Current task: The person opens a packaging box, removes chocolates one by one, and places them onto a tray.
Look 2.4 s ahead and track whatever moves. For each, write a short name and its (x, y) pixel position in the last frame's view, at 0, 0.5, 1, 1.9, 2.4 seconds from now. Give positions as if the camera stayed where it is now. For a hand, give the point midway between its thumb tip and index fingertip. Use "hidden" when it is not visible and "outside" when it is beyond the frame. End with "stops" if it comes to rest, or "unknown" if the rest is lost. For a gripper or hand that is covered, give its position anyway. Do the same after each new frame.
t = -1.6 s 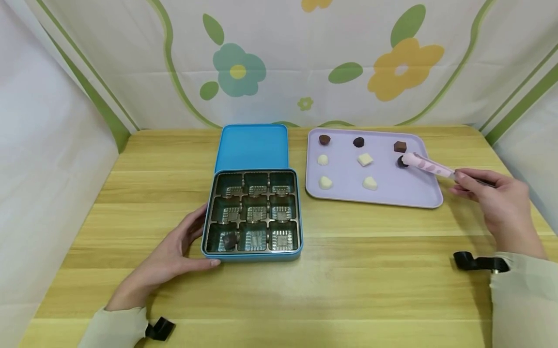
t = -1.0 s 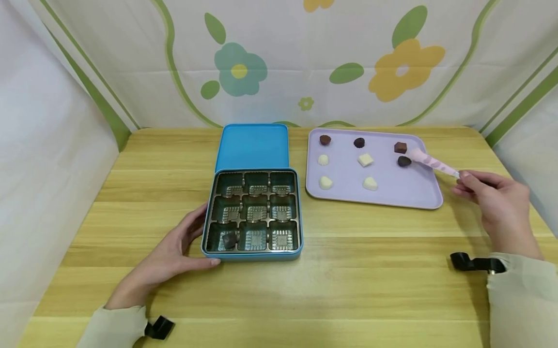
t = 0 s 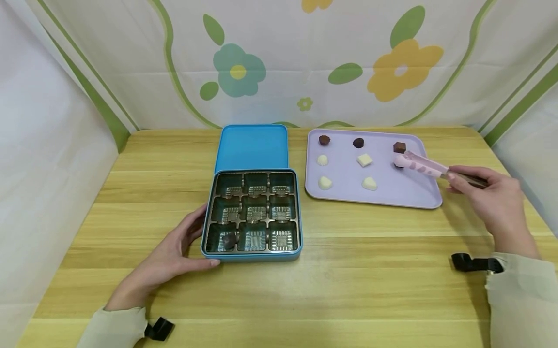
pink-tipped metal tongs: (439, 171) (442, 174) (450, 173) (425, 158) (302, 183)
right hand: (452, 171) (452, 174) (460, 171) (437, 159) (316, 183)

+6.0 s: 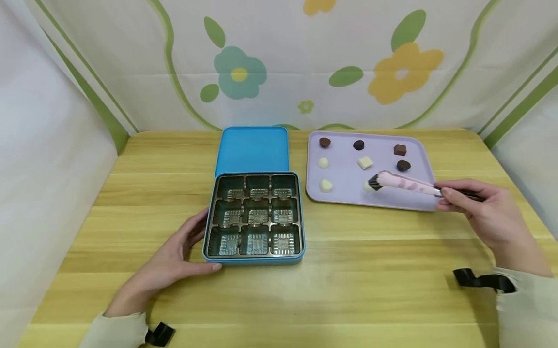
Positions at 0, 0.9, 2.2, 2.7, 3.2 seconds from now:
pink-tipped metal tongs: (429, 189) (465, 198) (378, 217) (381, 227) (380, 229)
square dark chocolate: (376, 182) (408, 188) stops
right hand: (447, 189) (485, 199) (389, 219) (390, 235) (388, 238)

